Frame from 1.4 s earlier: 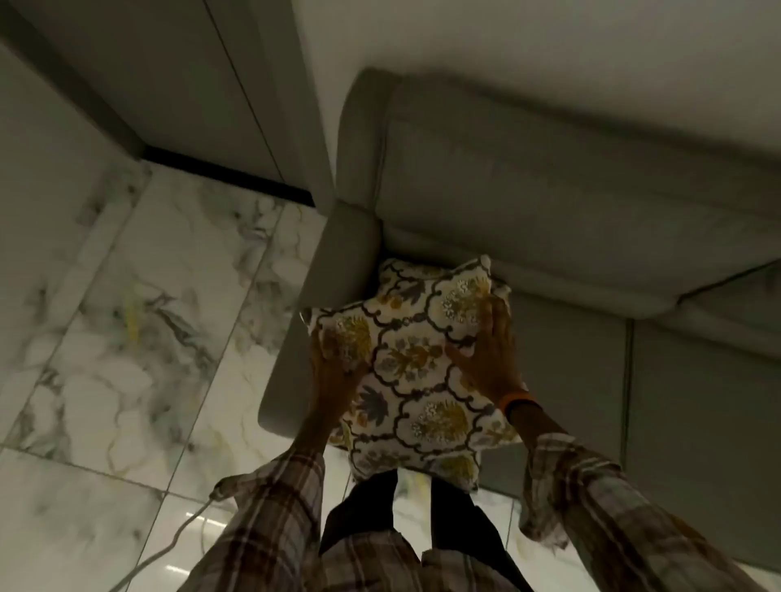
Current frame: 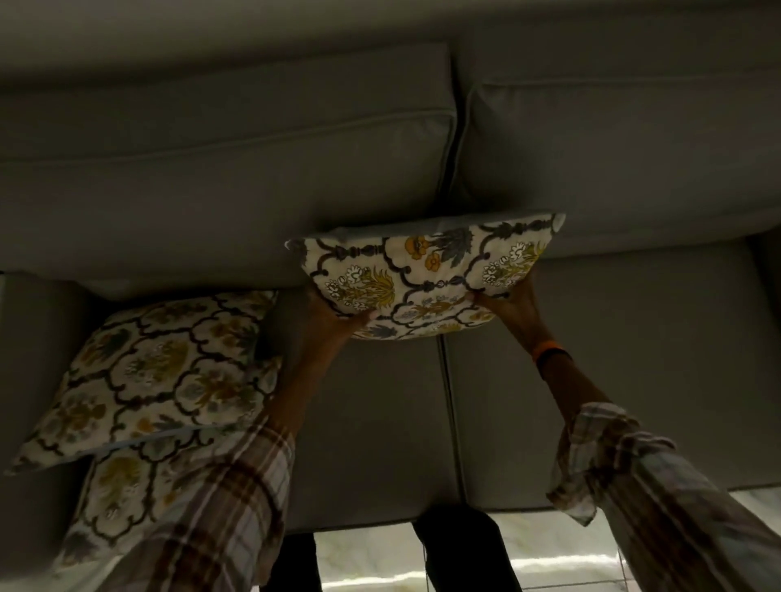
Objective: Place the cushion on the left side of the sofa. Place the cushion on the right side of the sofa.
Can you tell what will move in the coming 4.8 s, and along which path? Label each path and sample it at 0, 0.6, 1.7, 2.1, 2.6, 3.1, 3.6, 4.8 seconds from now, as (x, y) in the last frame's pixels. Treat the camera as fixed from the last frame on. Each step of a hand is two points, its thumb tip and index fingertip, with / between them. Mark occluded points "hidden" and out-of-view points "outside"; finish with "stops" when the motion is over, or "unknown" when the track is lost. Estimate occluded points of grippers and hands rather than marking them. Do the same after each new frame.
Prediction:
floral patterned cushion: (159, 369) (159, 369) (184, 385) (284, 397) (575, 353) (763, 254) (772, 250) hidden
left hand: (372, 322)/(327, 278) (339, 346)/(296, 304) (77, 387)/(80, 385) (194, 451)/(204, 421) (562, 417)/(498, 355) (749, 303)/(702, 253) (736, 290)/(692, 249) (202, 444)/(187, 413)
right hand: (463, 295)/(507, 253) (393, 362)/(429, 334) (202, 370)/(231, 351) (338, 429)/(360, 374) (663, 384)/(673, 334) outside outside (245, 441)/(288, 407)

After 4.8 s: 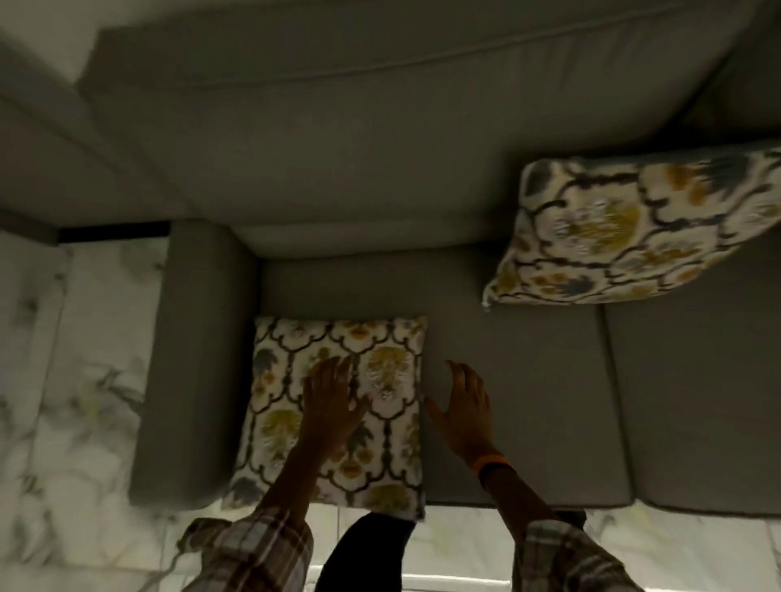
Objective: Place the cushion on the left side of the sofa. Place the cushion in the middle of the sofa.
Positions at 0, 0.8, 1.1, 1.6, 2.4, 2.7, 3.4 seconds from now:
floral patterned cushion: (641, 229) (641, 229) (641, 229) (641, 229) (641, 229) (620, 228) (633, 228)
floral patterned cushion: (336, 413) (324, 270) (322, 258) (310, 264) (276, 270) stops
left hand: (372, 395)/(346, 365) (259, 292)/(232, 270) (266, 289)/(237, 256) (262, 312)/(231, 305) (492, 358)/(471, 305) (581, 292)/(526, 244) (601, 279)/(560, 243)
right hand: (421, 395)/(451, 366) (338, 309)/(380, 269) (335, 284)/(354, 258) (329, 297)/(384, 261) (561, 330)/(618, 299) (672, 277)/(758, 235) (683, 262)/(732, 232)

